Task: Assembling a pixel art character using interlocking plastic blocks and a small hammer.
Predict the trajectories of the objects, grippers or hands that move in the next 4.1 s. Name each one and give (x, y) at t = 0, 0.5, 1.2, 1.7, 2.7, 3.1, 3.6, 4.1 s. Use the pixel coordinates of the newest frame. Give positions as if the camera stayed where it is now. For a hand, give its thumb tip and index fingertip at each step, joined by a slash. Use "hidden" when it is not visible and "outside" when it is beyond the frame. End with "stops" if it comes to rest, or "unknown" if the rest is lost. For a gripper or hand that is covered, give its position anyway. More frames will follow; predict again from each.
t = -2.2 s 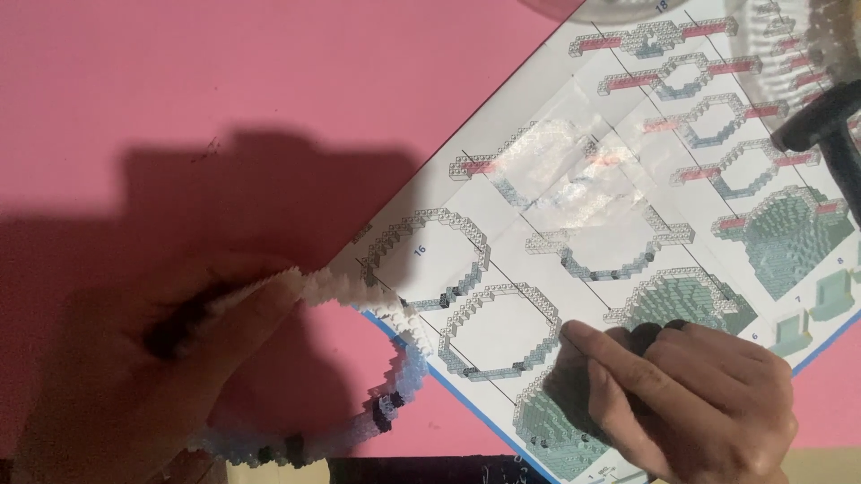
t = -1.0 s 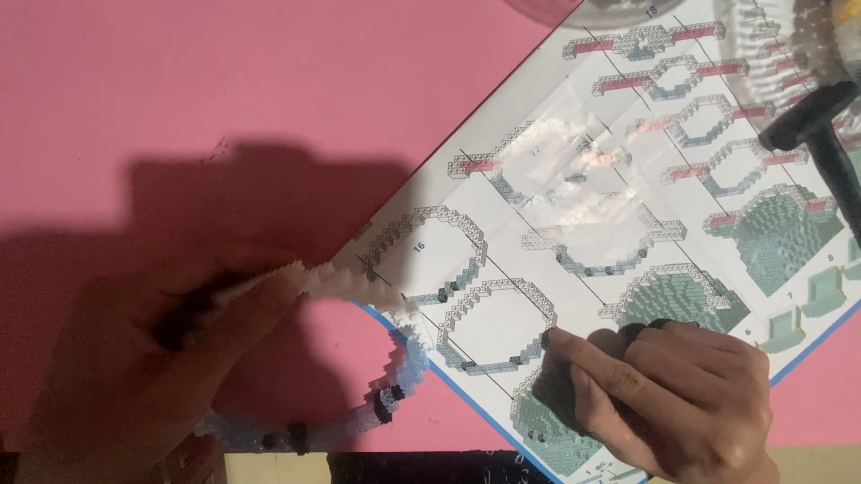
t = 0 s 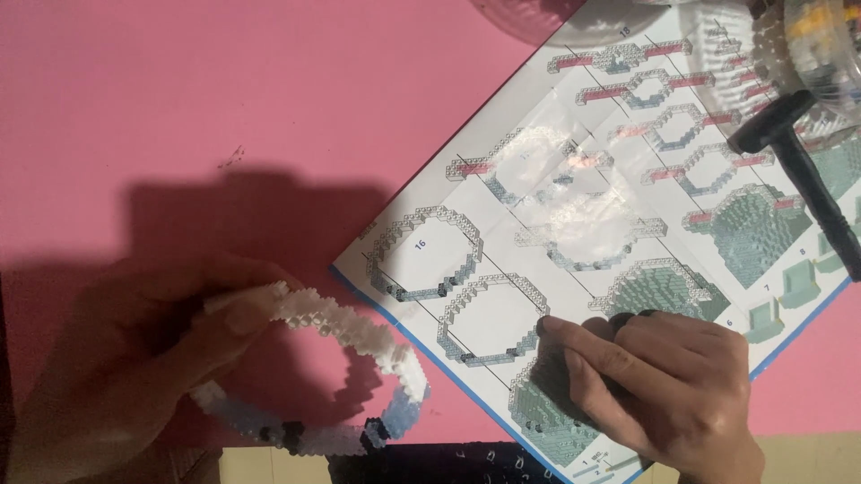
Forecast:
white and blue block ring: (307, 368) (314, 354) (309, 353) (312, 352) outside outside outside outside
left hand: (264, 303)/(276, 286) (286, 281)/(300, 277) (284, 283)/(296, 271) (290, 279)/(304, 266) outside/(448, 483) unknown
right hand: (574, 342)/(557, 328) (592, 325)/(577, 310) (504, 303)/(486, 270) (583, 293)/(576, 282) outside/(513, 403) outside outside/(618, 462) outside/(610, 479)

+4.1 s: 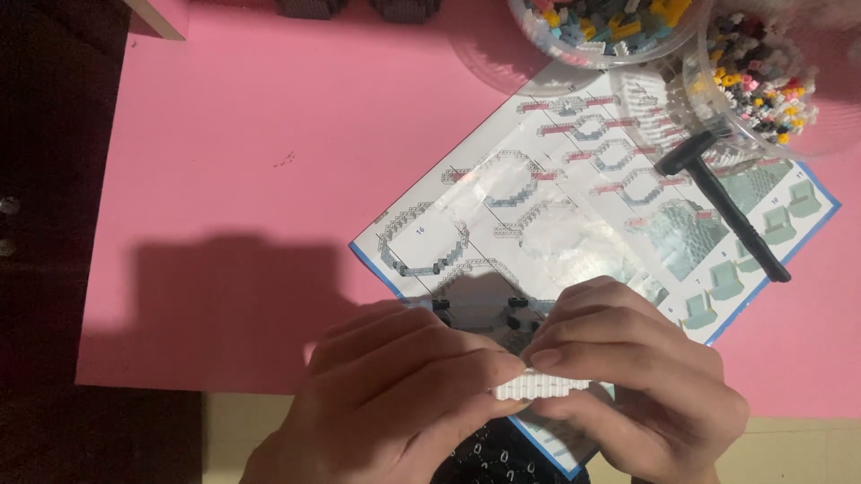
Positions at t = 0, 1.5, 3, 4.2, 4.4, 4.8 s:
white and blue block ring: (518, 356) (509, 348) (509, 333) (515, 340) (514, 341) (523, 345)
left hand: (523, 371)/(499, 384) (522, 385)/(499, 366) (518, 359)/(494, 359) (532, 359)/(524, 363) (534, 363)/(517, 374) (532, 392)/(492, 353)
right hand: (539, 409)/(543, 356) (527, 415)/(540, 353) (521, 404)/(535, 344) (556, 399)/(553, 356) (556, 396)/(555, 361) (626, 380)/(611, 345)

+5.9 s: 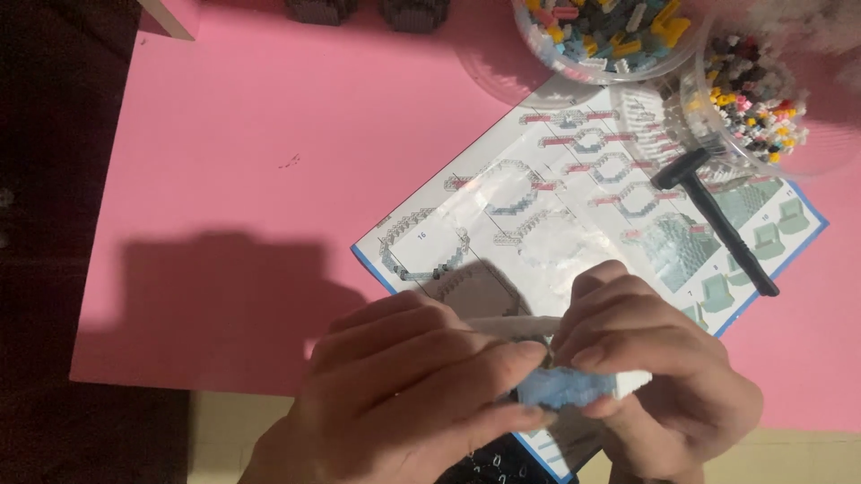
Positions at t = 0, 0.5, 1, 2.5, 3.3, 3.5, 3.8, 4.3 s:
white and blue block ring: (541, 360) (544, 351) (539, 350) (570, 386) (548, 357) (551, 358) (521, 331) (465, 258)
left hand: (556, 388)/(523, 358) (551, 394)/(540, 362) (535, 383)/(525, 351) (548, 425)/(544, 365) (564, 418)/(558, 380) (563, 411)/(554, 377) (558, 400)/(558, 365) (513, 339)/(493, 317)
right hand: (589, 404)/(577, 357) (569, 393)/(565, 349) (577, 393)/(575, 332) (553, 433)/(576, 374) (580, 432)/(587, 389) (589, 422)/(580, 379) (571, 412)/(587, 358) (735, 279)/(779, 253)

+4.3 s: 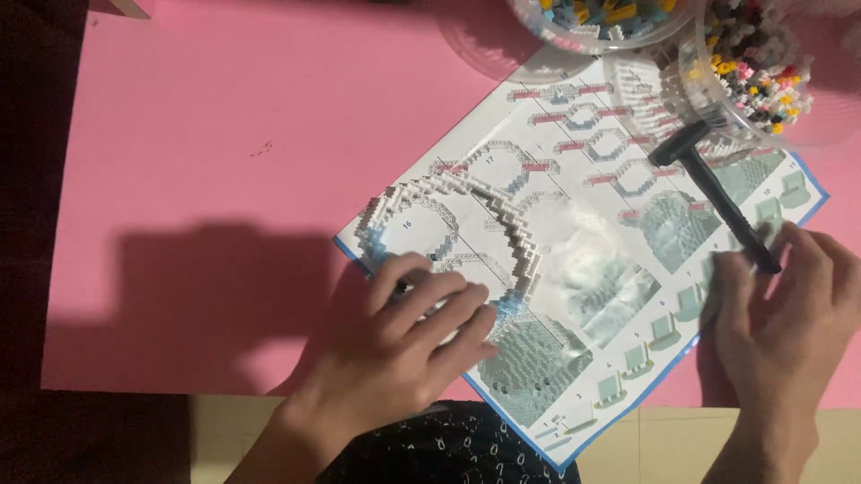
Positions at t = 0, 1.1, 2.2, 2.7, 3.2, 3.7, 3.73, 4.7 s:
white and blue block ring: (451, 251) (456, 242) (451, 243) (457, 242) (491, 304) (518, 372) (519, 373) (519, 354)
small black hammer: (717, 195) (619, 358) (598, 368) (663, 360) (631, 276) (602, 256) stops
left hand: (504, 335)/(482, 313) (479, 310)/(420, 181) (479, 314)/(416, 183) (498, 322)/(427, 178) (503, 392)/(483, 353) (500, 390)/(507, 409) (499, 398)/(508, 402) (534, 429)/(512, 374)
right hand: (734, 259)/(780, 231) (677, 432)/(668, 418) (683, 437)/(639, 422) (721, 432)/(678, 415) (627, 412)/(686, 316) (545, 448)/(560, 385) (548, 443)/(564, 383) (601, 398)/(590, 352)

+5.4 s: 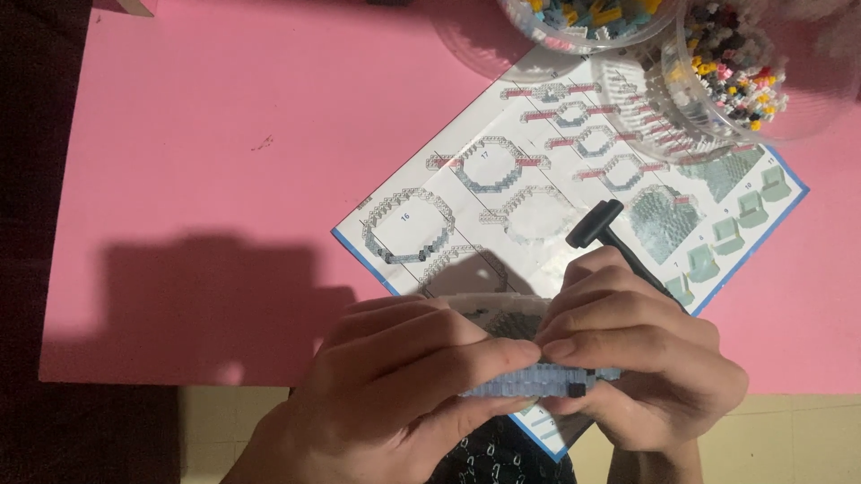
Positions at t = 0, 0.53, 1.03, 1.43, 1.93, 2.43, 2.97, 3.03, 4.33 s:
white and blue block ring: (518, 350) (514, 338) (509, 338) (513, 333) (506, 340) (509, 341) (503, 342) (502, 343) (505, 324)
left hand: (546, 404)/(534, 355) (530, 371)/(533, 349) (528, 384)/(507, 350) (537, 392)/(504, 335) (504, 387)/(497, 344) (519, 385)/(508, 342) (517, 385)/(500, 354) (519, 389)/(502, 353) (504, 379)/(481, 312)
right hand: (550, 397)/(552, 349) (542, 402)/(548, 345) (557, 382)/(555, 340) (568, 380)/(564, 338) (526, 390)/(526, 340) (545, 385)/(538, 346) (536, 405)/(544, 350) (534, 402)/(536, 354) (528, 370)/(530, 328)

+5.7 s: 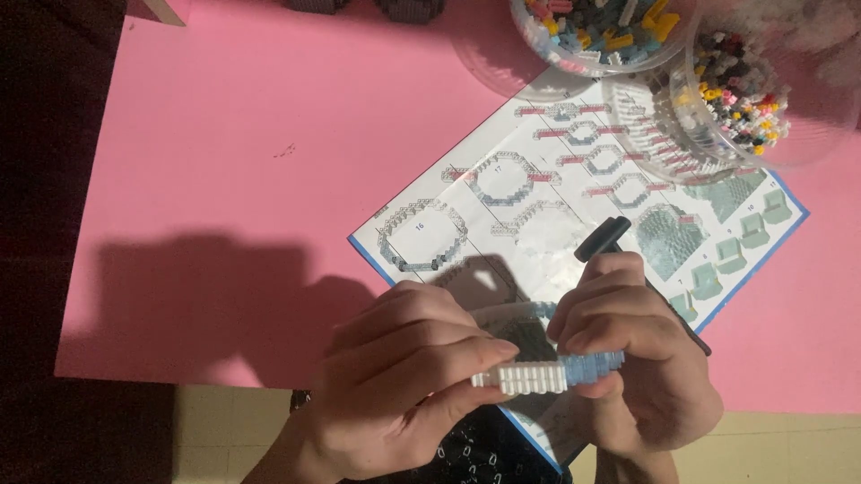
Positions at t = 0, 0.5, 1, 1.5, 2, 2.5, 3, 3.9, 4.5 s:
white and blue block ring: (531, 352) (526, 347) (522, 345) (533, 344) (527, 350) (532, 336) (535, 338) (528, 338) (504, 319)
left hand: (513, 385)/(504, 351) (537, 398)/(516, 337) (520, 376)/(513, 362) (511, 384)/(501, 335) (524, 371)/(521, 367) (510, 362)/(500, 335) (492, 386)/(483, 334) (494, 372)/(484, 335) (473, 319)/(466, 309)
right hand: (590, 375)/(577, 346) (585, 375)/(573, 350) (555, 409)/(549, 371) (610, 399)/(598, 357) (540, 415)/(545, 362) (566, 391)/(568, 351) (601, 377)/(598, 340) (612, 384)/(604, 343) (571, 311)/(576, 307)

